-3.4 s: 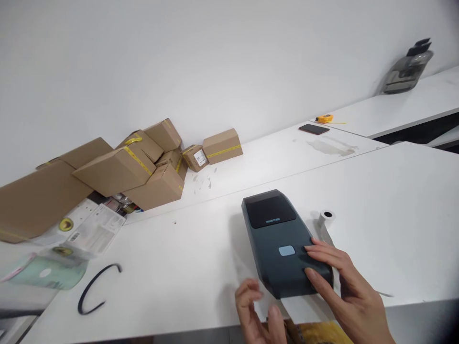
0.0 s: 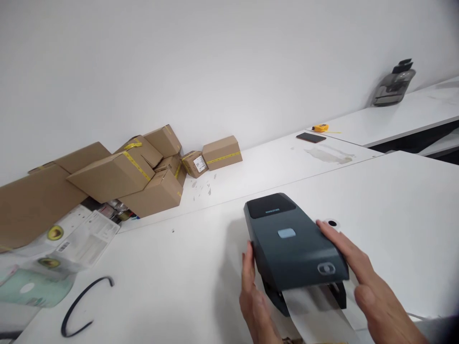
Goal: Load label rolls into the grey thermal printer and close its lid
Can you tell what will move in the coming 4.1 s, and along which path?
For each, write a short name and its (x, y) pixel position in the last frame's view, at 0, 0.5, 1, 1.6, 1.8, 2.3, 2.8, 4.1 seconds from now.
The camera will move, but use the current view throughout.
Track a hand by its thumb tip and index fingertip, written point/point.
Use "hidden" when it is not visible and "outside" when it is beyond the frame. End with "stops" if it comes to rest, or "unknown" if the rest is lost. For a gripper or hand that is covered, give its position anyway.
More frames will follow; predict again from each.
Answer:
grey thermal printer with hinged lid: (294, 248) (279, 232) (277, 229) (275, 224) (275, 224) (269, 220) (279, 229) (277, 230)
large white label roll: hidden (276, 234) (276, 234) (281, 237) (281, 237) (286, 237) (321, 179) (301, 189)
small white paper roll with black core: (333, 226) (333, 226) (333, 226) (333, 226) (333, 226) (333, 226) hidden (290, 234)
left hand: (247, 278)/(243, 247) (254, 223)/(251, 217) (256, 225)/(248, 218) (253, 226)/(242, 216) (253, 225)/(241, 216) (252, 226)/(241, 217) (254, 225)/(242, 216) (254, 225)/(248, 214)
right hand: (348, 277)/(322, 228) (267, 147)/(262, 142) (266, 207)/(262, 201) (279, 255)/(264, 237) (281, 254)/(264, 236) (310, 254)/(269, 235) (314, 171)/(304, 164) (300, 239)/(286, 228)

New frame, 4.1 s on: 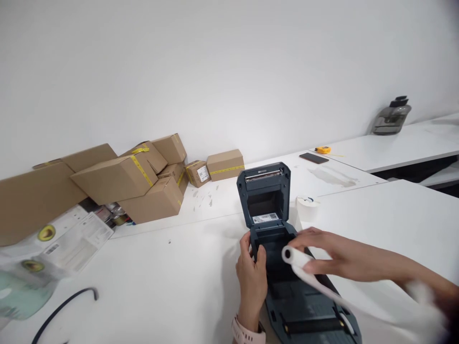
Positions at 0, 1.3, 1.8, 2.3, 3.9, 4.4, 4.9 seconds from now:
grey thermal printer with hinged lid: (283, 253) (284, 258) (286, 260) (299, 281) (300, 283) (297, 280) (302, 272)
small white paper roll with black core: (296, 258) hidden (287, 271) stops
left hand: (259, 244)/(252, 232) (301, 320)/(303, 303) unknown

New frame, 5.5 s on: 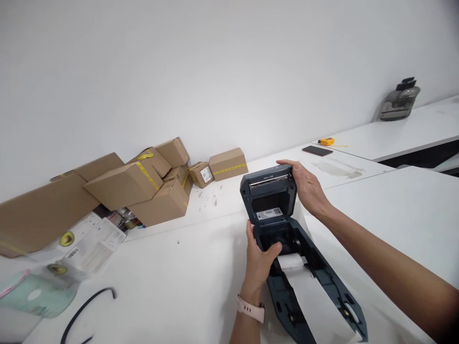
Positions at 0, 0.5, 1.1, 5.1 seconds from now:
grey thermal printer with hinged lid: (287, 253) (284, 243) (287, 243) (298, 256)
small white paper roll with black core: (290, 263) (288, 259) hidden (357, 241)
left hand: (278, 238)/(249, 219) (274, 242)/(249, 219) (265, 241)/(247, 220) (259, 247)/(247, 228)
right hand: (294, 162)/(275, 163) (287, 245)/(281, 249) (288, 252)/(287, 261) (363, 229)/(327, 203)

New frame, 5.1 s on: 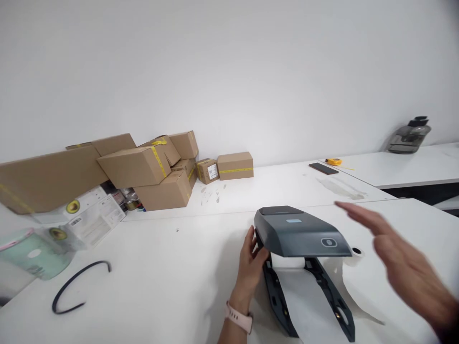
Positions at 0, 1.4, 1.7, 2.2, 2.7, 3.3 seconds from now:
grey thermal printer with hinged lid: (300, 258) (309, 292) (308, 292) (308, 292) (300, 276) (308, 279)
left hand: (263, 244)/(251, 226) outside/(277, 283) outside/(271, 286) outside/(280, 295) unknown
right hand: (371, 238)/(338, 212) (347, 299)/(321, 279) (344, 301)/(321, 278) (341, 302)/(319, 276) (340, 296)/(322, 271) outside/(330, 299)

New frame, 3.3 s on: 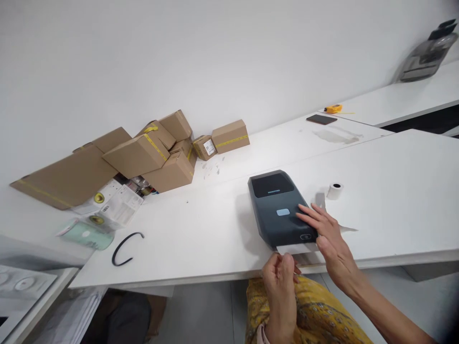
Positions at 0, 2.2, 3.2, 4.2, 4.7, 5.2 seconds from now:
grey thermal printer with hinged lid: (281, 209) (281, 200) (272, 191) (268, 192) (267, 190) (270, 194)
large white label roll: (277, 205) (277, 205) (277, 205) (273, 203) (277, 198) (309, 162)
left hand: (287, 255)/(296, 274) (242, 214)/(242, 201) (257, 189)/(251, 182) (254, 194)/(245, 176) (254, 191)/(246, 180) (255, 190)/(246, 180)
right hand: (317, 239)/(297, 219) (315, 208)/(306, 179) (265, 178)/(262, 177) (275, 212)/(266, 199) (288, 205)/(267, 196) (309, 159)/(302, 150)

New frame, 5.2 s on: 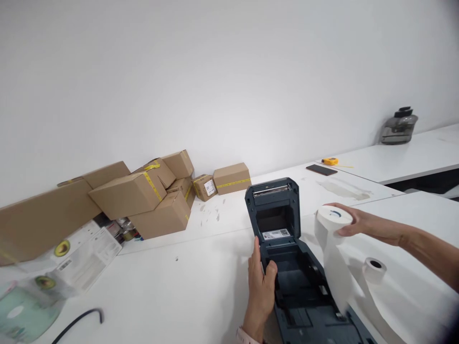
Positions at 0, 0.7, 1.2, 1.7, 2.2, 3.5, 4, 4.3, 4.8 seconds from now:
grey thermal printer with hinged lid: (290, 268) (296, 272) (298, 275) (293, 276) (294, 278) (301, 287) (320, 313) (319, 315) (323, 324)
small white paper roll with black core: (374, 270) (374, 270) (352, 267) (324, 281) (300, 296) (303, 296) hidden hidden hidden
left hand: (269, 259)/(255, 240) (271, 257)/(255, 239) (270, 259)/(255, 240) (270, 258)/(257, 240) (276, 261)/(258, 243) outside unknown

